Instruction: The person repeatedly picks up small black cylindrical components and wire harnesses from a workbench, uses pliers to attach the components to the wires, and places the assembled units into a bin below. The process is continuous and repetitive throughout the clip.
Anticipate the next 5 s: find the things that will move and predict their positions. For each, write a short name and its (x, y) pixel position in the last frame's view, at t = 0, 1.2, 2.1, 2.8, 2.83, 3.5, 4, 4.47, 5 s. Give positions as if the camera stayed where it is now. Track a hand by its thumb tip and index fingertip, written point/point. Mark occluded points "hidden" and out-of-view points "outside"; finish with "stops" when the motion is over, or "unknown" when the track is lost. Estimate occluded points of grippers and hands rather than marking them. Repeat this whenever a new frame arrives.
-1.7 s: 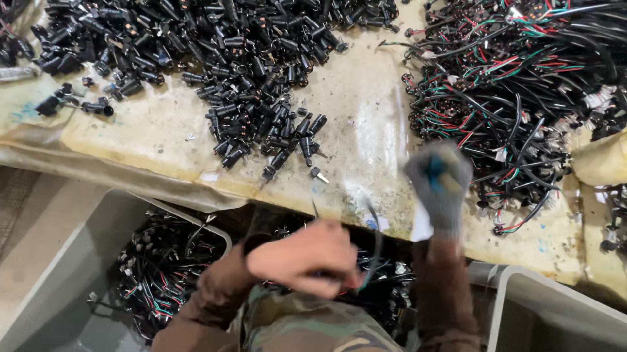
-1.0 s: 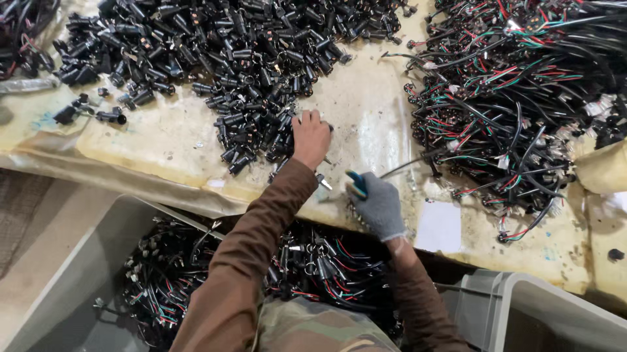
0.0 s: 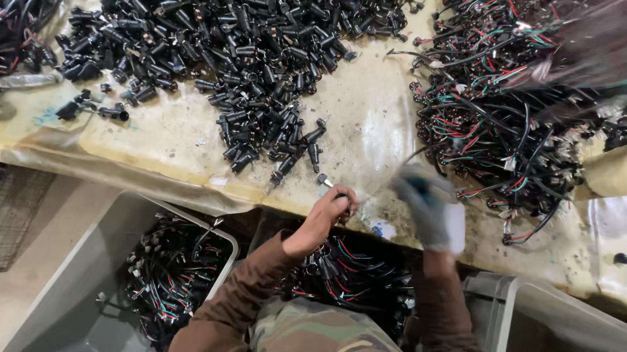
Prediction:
blue and yellow handled pliers: (415, 186) (441, 262) (355, 106) (443, 187) (442, 187) (399, 191) (460, 202) (424, 186) (400, 168)
black cylindrical component: (343, 205) (360, 282) hidden hidden hidden hidden hidden hidden hidden
black wire harness: (409, 158) (377, 219) (366, 280) hidden hidden hidden hidden hidden hidden
black wire harness: hidden (396, 164) (396, 164) (396, 164) (396, 164) (396, 164) (396, 164) (376, 147) (325, 133)
black wire harness: hidden hidden hidden (371, 226) (371, 227) (362, 166) (416, 146) (386, 159) (296, 125)
black wire harness: hidden (336, 141) (336, 141) (409, 181) (410, 182) hidden hidden hidden hidden
black wire harness: hidden (361, 101) (348, 93) hidden hidden hidden hidden hidden hidden
black wire harness: hidden (388, 99) (363, 85) hidden hidden hidden hidden hidden hidden
left hand: (347, 207)/(354, 206) (371, 291)/(372, 270) (311, 310)/(342, 297) (332, 279)/(355, 267) (337, 265)/(359, 254) (341, 169)/(347, 160) (377, 166)/(374, 161) (357, 166)/(347, 166) (314, 154)/(313, 154)
right hand: (389, 184)/(391, 183) (426, 270)/(406, 275) (353, 121)/(365, 114) (424, 187)/(433, 198) (423, 191)/(434, 200) (394, 192)/(404, 185) (430, 195)/(436, 198) (404, 183)/(422, 195) (390, 182)/(410, 173)

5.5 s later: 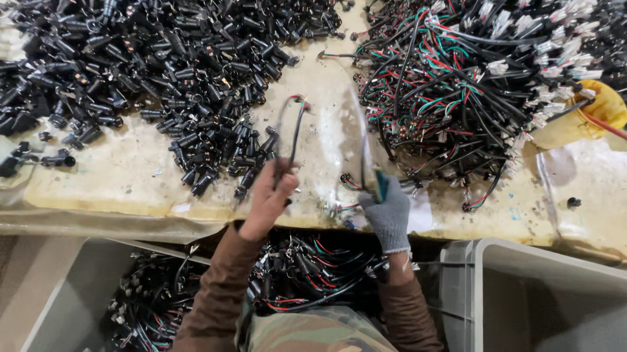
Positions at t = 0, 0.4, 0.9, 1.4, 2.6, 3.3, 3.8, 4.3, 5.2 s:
blue and yellow handled pliers: (379, 186) (382, 177) (403, 198) (433, 177) (477, 213) (363, 182) (329, 186) (328, 190) (350, 241)
black cylindrical component: hidden hidden hidden hidden hidden hidden (297, 166) (306, 191) (321, 251)
black wire harness: (296, 135) (359, 166) (395, 177) (386, 190) (386, 190) (386, 190) (386, 190) (386, 190) hidden
black wire harness: (279, 127) (337, 148) (395, 169) (385, 168) (385, 168) hidden hidden hidden hidden
left hand: (294, 176)/(295, 169) (340, 181)/(351, 167) (375, 183)/(384, 177) (357, 169)/(359, 165) (364, 176)/(363, 172) (292, 169)/(283, 170) (307, 171)/(293, 161) (306, 197)/(311, 183) (331, 266)/(332, 250)
right hand: (363, 191)/(376, 181) (367, 183)/(379, 171) (392, 195)/(407, 187) (414, 171)/(433, 187) (459, 174)/(479, 171) (368, 189)/(358, 175) (332, 189)/(337, 175) (330, 195)/(335, 180) (328, 249)/(327, 241)

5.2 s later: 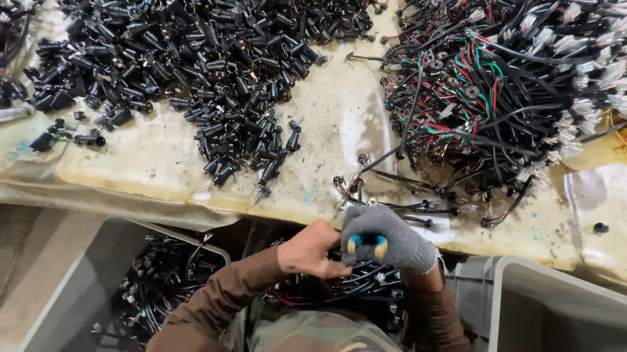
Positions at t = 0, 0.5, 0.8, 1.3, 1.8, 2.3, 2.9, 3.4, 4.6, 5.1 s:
blue and yellow handled pliers: (367, 245) (414, 239) (415, 250) (377, 182) (391, 172) (325, 120) (332, 111) (349, 181) (345, 214) (332, 197)
black cylindrical component: (335, 253) (344, 279) (339, 273) hidden hidden hidden hidden hidden hidden hidden
black cylindrical component: (293, 140) (293, 140) (293, 140) (293, 140) (293, 140) (293, 140) (282, 156) (272, 169) (297, 228) (323, 250)
black wire harness: hidden (378, 197) (375, 210) (366, 152) (363, 283) hidden hidden hidden hidden hidden
black wire harness: hidden (352, 151) (352, 151) (331, 119) (312, 142) (315, 154) hidden hidden hidden hidden
black wire harness: hidden hidden hidden (349, 183) (326, 166) stops
left hand: (344, 269)/(346, 254) (354, 280)/(352, 270) (356, 268)/(355, 257) (314, 149)/(324, 136) (314, 314)/(339, 301) (320, 320)/(351, 299) (296, 147)/(289, 136) (268, 163)/(274, 156) (313, 234)/(313, 226) (337, 256)/(349, 235)
right hand: (344, 252)/(344, 244) (432, 234)/(398, 244) (397, 252)/(379, 256) (371, 182)/(379, 173) (369, 184)/(378, 173) (318, 129)/(338, 127) (331, 119)/(340, 112) (347, 179)/(341, 165) (334, 221)/(336, 211) (330, 201)/(335, 186)

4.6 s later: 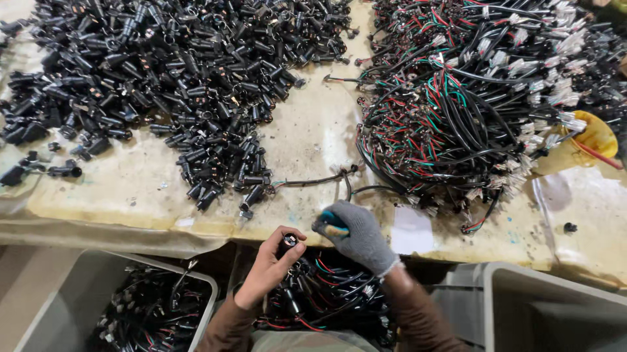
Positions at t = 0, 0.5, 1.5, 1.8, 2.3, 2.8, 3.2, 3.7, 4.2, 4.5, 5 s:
blue and yellow handled pliers: (333, 226) (320, 211) (358, 254) (447, 281) (483, 300) (371, 303) (382, 273) (389, 202) (487, 313) (379, 217) (404, 208)
black cylindrical component: (287, 243) (316, 263) (326, 260) (352, 314) (340, 315) hidden hidden hidden hidden hidden hidden
black wire harness: (312, 182) (312, 182) (312, 182) (312, 182) (312, 182) (312, 182) (312, 182) (312, 182) (364, 200) (359, 162) hidden
black wire harness: (374, 188) (374, 188) (319, 216) (353, 251) (373, 272) (344, 290) hidden hidden hidden hidden hidden
black wire harness: hidden hidden (365, 232) (365, 232) (365, 232) (365, 232) (365, 232) (366, 209) hidden hidden hidden
left hand: (303, 248)/(303, 240) (328, 268)/(338, 246) (337, 282)/(339, 260) (363, 314)/(358, 296) (351, 331)/(363, 315) (314, 309)/(335, 302) (317, 321)/(336, 314) (304, 276)/(313, 253) (352, 214)/(355, 211) (363, 196)/(371, 187) (223, 57)/(197, 45)
right hand: (322, 234)/(324, 224) (318, 215)/(321, 199) (332, 259)/(335, 245) (405, 288)/(395, 295) (450, 300)/(435, 297) (359, 293)/(371, 292) (361, 263)/(371, 262) (372, 201)/(369, 197) (380, 246)/(382, 234) (373, 214)/(376, 198) (407, 209)/(403, 195)

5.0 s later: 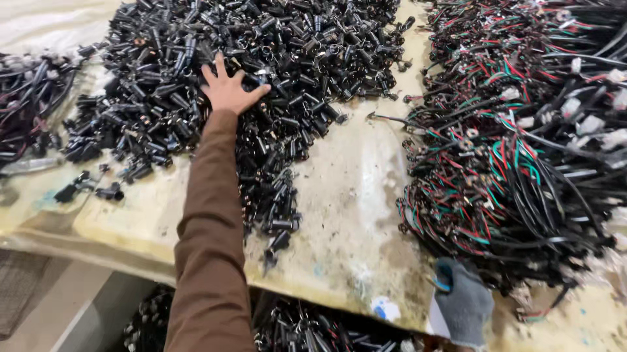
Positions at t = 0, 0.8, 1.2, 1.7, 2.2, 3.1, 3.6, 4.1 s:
blue and yellow handled pliers: (444, 277) (453, 261) (425, 284) (374, 272) (426, 303) outside outside (478, 332)
black cylindrical component: hidden hidden (357, 181) (343, 239) (357, 292) outside outside outside
black wire harness: hidden hidden hidden (406, 233) (415, 254) outside outside outside
left hand: (268, 89)/(244, 74) (362, 149)/(379, 129) (353, 191)/(353, 177) (334, 218)/(355, 230) (360, 306)/(369, 300) outside outside outside
right hand: (447, 278)/(444, 261) (455, 258)/(455, 249) (416, 282)/(421, 270) (381, 285)/(381, 263) (390, 305)/(400, 296) outside outside (442, 307)/(451, 308)

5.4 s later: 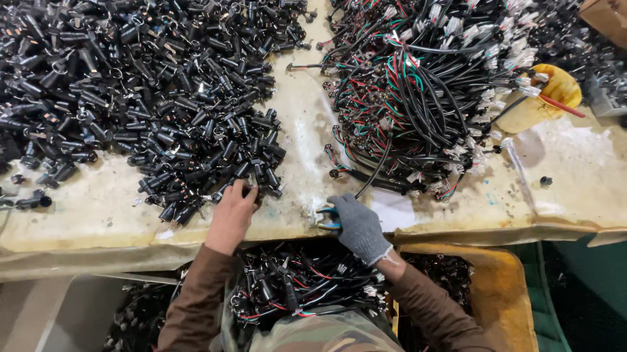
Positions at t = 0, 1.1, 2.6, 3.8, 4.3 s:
blue and yellow handled pliers: (328, 217) (322, 213) (399, 212) (337, 214) (376, 266)
black cylindrical component: (249, 191) (309, 252) (317, 306) hidden hidden
black cylindrical component: hidden hidden hidden (262, 216) (330, 262)
black wire harness: (376, 171) (376, 171) (357, 265) hidden hidden
black wire harness: hidden hidden (361, 173) (361, 173) (354, 267)
left hand: (254, 210)/(256, 190) (308, 249)/(319, 255) (326, 321)/(333, 308) (266, 223)/(252, 194) (341, 280)/(344, 258)
right hand: (336, 226)/(333, 206) (329, 216)/(328, 205) (365, 223)/(370, 225) (338, 214)/(345, 208) (357, 268)/(355, 251)

